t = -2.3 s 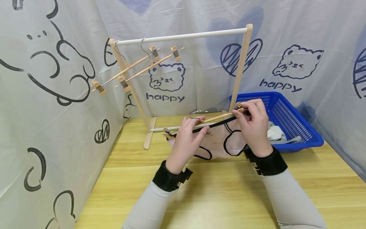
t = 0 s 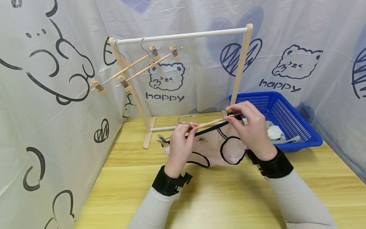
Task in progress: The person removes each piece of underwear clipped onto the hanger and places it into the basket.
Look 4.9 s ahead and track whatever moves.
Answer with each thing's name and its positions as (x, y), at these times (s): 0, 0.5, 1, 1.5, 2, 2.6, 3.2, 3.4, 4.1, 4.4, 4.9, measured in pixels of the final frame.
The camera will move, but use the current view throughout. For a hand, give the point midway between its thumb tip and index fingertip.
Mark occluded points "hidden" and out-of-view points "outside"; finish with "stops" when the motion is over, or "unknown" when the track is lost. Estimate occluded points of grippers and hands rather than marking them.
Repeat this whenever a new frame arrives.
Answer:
wooden clip hanger: (196, 128) (196, 128) (197, 129) (198, 129) (199, 129) (198, 129) (199, 129) (200, 129) (200, 130) stops
pink underwear with black trim: (210, 146) (210, 146) (210, 147) (205, 156) (197, 153) stops
left hand: (197, 126) (197, 127) (198, 128) (199, 128) (200, 129) (199, 129) (199, 130) (199, 130) (201, 133) stops
right hand: (225, 113) (225, 115) (226, 116) (227, 116) (228, 117) (227, 118) (219, 122) (207, 135) (202, 133) (202, 134) (203, 136)

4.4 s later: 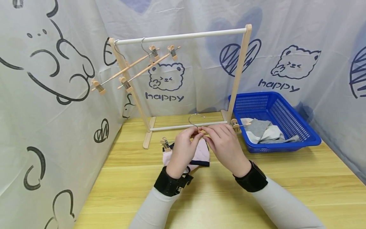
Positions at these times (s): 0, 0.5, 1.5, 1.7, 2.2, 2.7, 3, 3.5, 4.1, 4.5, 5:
wooden clip hanger: (200, 130) (202, 131) (211, 129) (212, 129) (214, 127) stops
pink underwear with black trim: (198, 154) (198, 154) (186, 156) (184, 156) (183, 153) (183, 153) (183, 153) (183, 155) (183, 158) (180, 165) (180, 165)
left hand: (201, 133) (202, 131) (171, 120) (171, 121) (172, 122) (174, 122) (174, 124) (176, 126) stops
right hand: (202, 133) (203, 135) (212, 130) (213, 130) stops

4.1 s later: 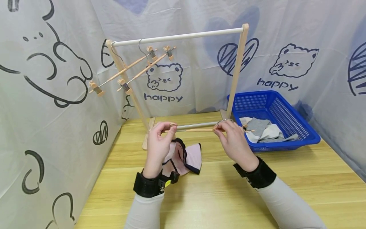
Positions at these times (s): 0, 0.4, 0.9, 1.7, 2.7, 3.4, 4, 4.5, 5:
wooden clip hanger: (213, 130) (213, 130) (213, 129) (213, 128) (207, 120) (203, 115) (204, 116) (203, 115) (201, 111)
pink underwear with black trim: (181, 159) (177, 166) (177, 166) (177, 166) (177, 166) (177, 166) (177, 166) (172, 166) (170, 166)
left hand: (175, 126) (175, 126) (176, 126) (176, 127) (169, 124) (164, 123) (166, 121) (164, 120) (162, 118)
right hand: (213, 131) (213, 131) (214, 130) (214, 128) (204, 131) (172, 162) (170, 167) (170, 170) (173, 167)

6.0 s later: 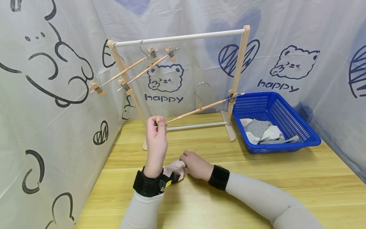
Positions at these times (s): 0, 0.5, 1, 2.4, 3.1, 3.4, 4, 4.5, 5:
wooden clip hanger: (200, 109) (197, 107) (194, 104) (176, 98) (170, 94) (168, 95) (167, 92) (167, 88) (167, 84)
pink underwear with black trim: (176, 169) (176, 162) (184, 142) (251, 99) (265, 102) (265, 107) (266, 115) (258, 130) (258, 130)
left hand: (161, 119) (158, 119) (155, 118) (138, 117) (132, 114) (130, 114) (127, 111) (127, 109) (128, 103)
right hand: (180, 166) (183, 157) (190, 140) (257, 99) (275, 103) (274, 108) (274, 115) (270, 120) (264, 122)

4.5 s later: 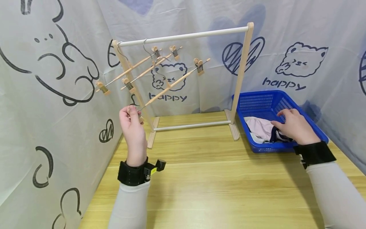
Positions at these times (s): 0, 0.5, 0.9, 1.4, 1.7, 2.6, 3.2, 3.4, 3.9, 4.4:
wooden clip hanger: (169, 87) (169, 82) (170, 75) (169, 71) (169, 68) (171, 65) (171, 63) (171, 63) (171, 65) hidden
left hand: (131, 107) (132, 102) (131, 96) (132, 91) (133, 87) (137, 81) (139, 78) stops
right hand: (275, 119) (269, 121) (265, 122) (260, 122) (259, 124) (259, 125) stops

